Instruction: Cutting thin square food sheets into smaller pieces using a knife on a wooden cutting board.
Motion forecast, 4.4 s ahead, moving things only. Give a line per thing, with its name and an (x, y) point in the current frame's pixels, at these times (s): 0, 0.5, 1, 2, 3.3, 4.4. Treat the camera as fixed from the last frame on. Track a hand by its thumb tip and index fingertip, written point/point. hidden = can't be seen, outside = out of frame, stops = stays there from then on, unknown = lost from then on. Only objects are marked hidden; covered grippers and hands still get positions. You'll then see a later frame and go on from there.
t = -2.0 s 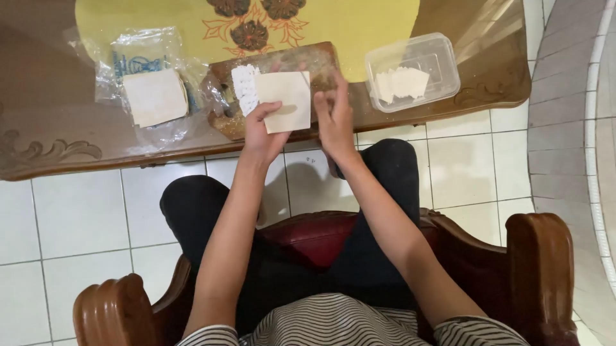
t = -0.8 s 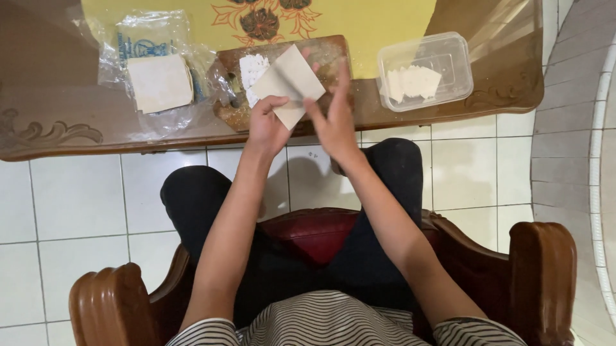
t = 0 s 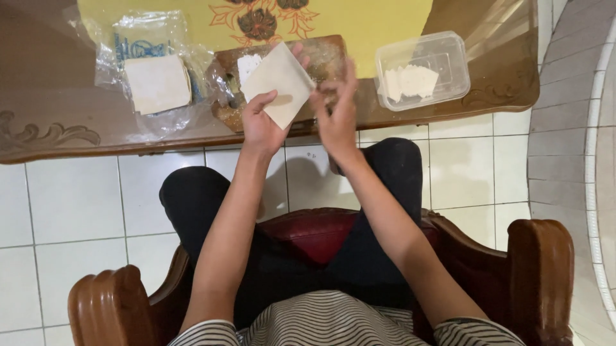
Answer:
thin square pastry sheet: (279, 84) (279, 83) (278, 83) (287, 91) (319, 96) (288, 85)
dark kitchen knife: (321, 99) (310, 99) (327, 98) (326, 96) (370, 72) (322, 99)
left hand: (278, 89)/(284, 46) (277, 90)/(285, 55) (274, 89)/(276, 66) (284, 94)/(292, 74) (304, 103)/(315, 86) (285, 91)/(296, 60)
right hand: (312, 89)/(349, 58) (302, 96)/(334, 60) (319, 86)/(351, 53) (314, 79)/(355, 48) (340, 79)/(342, 80) (314, 88)/(347, 55)

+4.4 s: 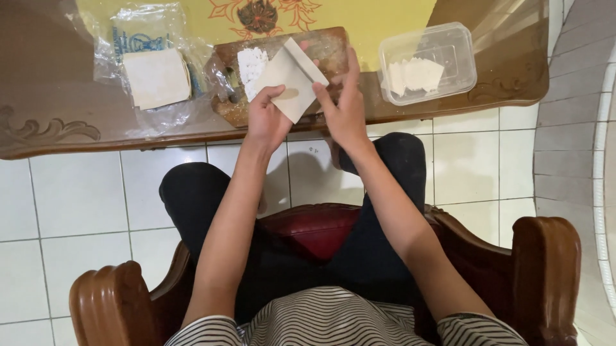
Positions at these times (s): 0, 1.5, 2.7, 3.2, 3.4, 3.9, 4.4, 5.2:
thin square pastry sheet: (290, 80) (228, 78) (243, 72) stops
dark kitchen knife: (324, 93) (319, 104) (318, 119) (324, 115) (348, 119) (322, 118) (311, 109) (312, 112)
left hand: (286, 85)/(298, 54) (223, 56)/(223, 53) (229, 58)/(235, 47) (230, 61)/(235, 48) stops
right hand: (316, 82)/(350, 48) (324, 124)/(325, 104) (322, 134)/(323, 110) (327, 130)/(331, 107) (347, 131)/(353, 110) (321, 130)/(328, 107) (311, 118)/(312, 95) (308, 125)/(315, 103)

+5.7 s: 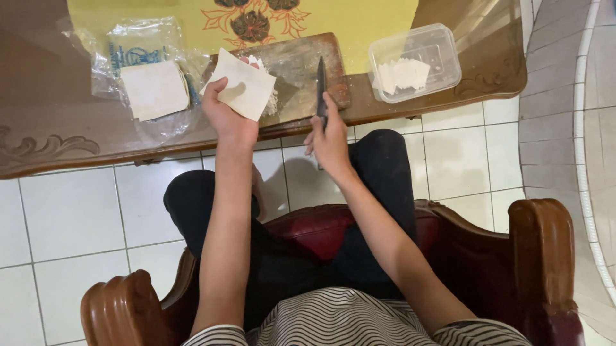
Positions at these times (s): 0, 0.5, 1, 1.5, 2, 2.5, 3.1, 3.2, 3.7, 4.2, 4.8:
thin square pastry sheet: (243, 85) (241, 87) (245, 85) (244, 88) (252, 88) (229, 89) (229, 91) (225, 91) (225, 89) (228, 89) (229, 86)
dark kitchen knife: (321, 109) (326, 108) (328, 104) (323, 102) (305, 112) (304, 111) (300, 112) (308, 107) stops
left hand: (229, 73)/(233, 59) (230, 75)/(233, 62) (234, 73)/(236, 61) (234, 74)/(237, 64) (241, 78)/(243, 65) (215, 79)/(219, 64) (216, 83)/(218, 68) (211, 82)/(213, 67) (211, 80)/(215, 66) stops
right hand: (316, 117)/(323, 93) (323, 119)/(326, 93) (323, 111)/(326, 86) (320, 109)/(323, 83) (304, 119)/(295, 96) (302, 119)/(293, 95) (296, 120)/(288, 94) (305, 115)/(299, 89) (306, 119)/(305, 93) (311, 122)/(309, 97) (307, 124)/(307, 100)

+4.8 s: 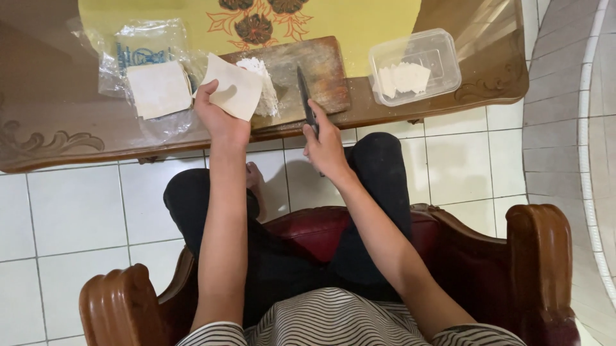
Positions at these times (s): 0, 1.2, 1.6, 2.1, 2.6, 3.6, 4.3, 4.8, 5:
thin square pastry sheet: (232, 87) (228, 87) (230, 87) (228, 75) (280, 87) (314, 101) (268, 73) (299, 89) (306, 86)
dark kitchen knife: (310, 113) (299, 115) (306, 114) (300, 117) (327, 114) (349, 93) (323, 107) (340, 104) (347, 101)
left hand: (219, 80)/(224, 68) (212, 80)/(216, 64) (214, 81)/(218, 63) (211, 67)/(218, 48) (277, 79)/(283, 73) (299, 100)/(304, 96) (258, 79)/(257, 65) (289, 91)/(284, 79) (301, 89)/(293, 75)
right hand: (308, 127)/(309, 103) (293, 135)/(301, 101) (300, 127)/(305, 102) (300, 130)/(301, 103) (329, 105)/(318, 100) (335, 99)/(335, 92) (326, 113)/(323, 98) (341, 109)/(345, 87) (346, 106)/(351, 85)

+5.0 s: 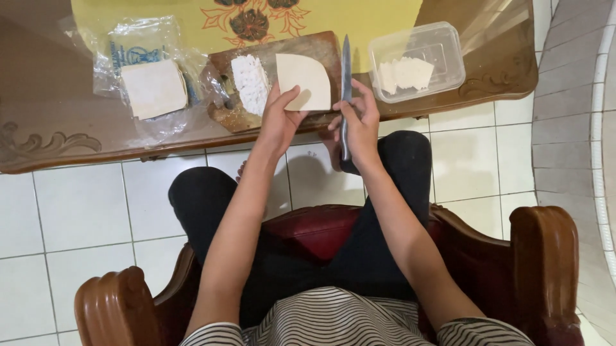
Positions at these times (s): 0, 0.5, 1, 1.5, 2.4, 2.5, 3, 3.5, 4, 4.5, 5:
dark kitchen knife: (346, 98) (341, 100) (328, 100) (319, 97) (316, 100) (315, 100) (314, 101) (315, 97) (315, 100) (313, 102) (314, 94)
left hand: (298, 86)/(291, 71) (313, 84)/(282, 55) (303, 98)/(311, 76) (308, 112)/(312, 84) (302, 115)/(307, 84) (301, 115)/(307, 84) (302, 111)/(306, 89) (307, 105)/(307, 85) (311, 107)/(306, 84) (307, 104)/(306, 87) (307, 104)/(307, 84)
right hand: (344, 103)/(350, 81) (338, 104)/(343, 80) (324, 118)/(329, 89) (323, 127)/(322, 94) (319, 131)/(317, 97) (319, 131)/(317, 97) (318, 131)/(315, 98) (319, 122)/(317, 90) (318, 125)/(318, 94) (316, 128)/(317, 95) (318, 119)/(317, 89)

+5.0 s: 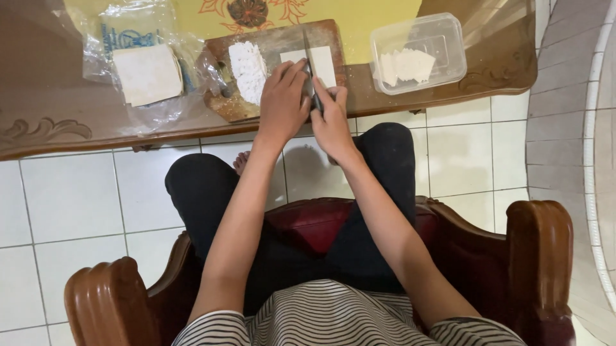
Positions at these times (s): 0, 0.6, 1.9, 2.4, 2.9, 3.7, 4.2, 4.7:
dark kitchen knife: (314, 83) (313, 91) (312, 92) (319, 95) (316, 99) stops
left hand: (306, 92)/(307, 72) (304, 93)/(305, 79) (303, 96)/(305, 79) (301, 96)/(307, 80) (300, 94)/(306, 81) (302, 97)/(304, 85) (301, 95)/(305, 85) (306, 98)/(305, 80)
right hand: (318, 108)/(317, 77) (314, 121)/(313, 87) (315, 123)/(316, 89) (324, 121)/(323, 90) (319, 130)/(318, 95) (313, 128)/(316, 93) (316, 135)/(317, 99) (315, 133)/(319, 98)

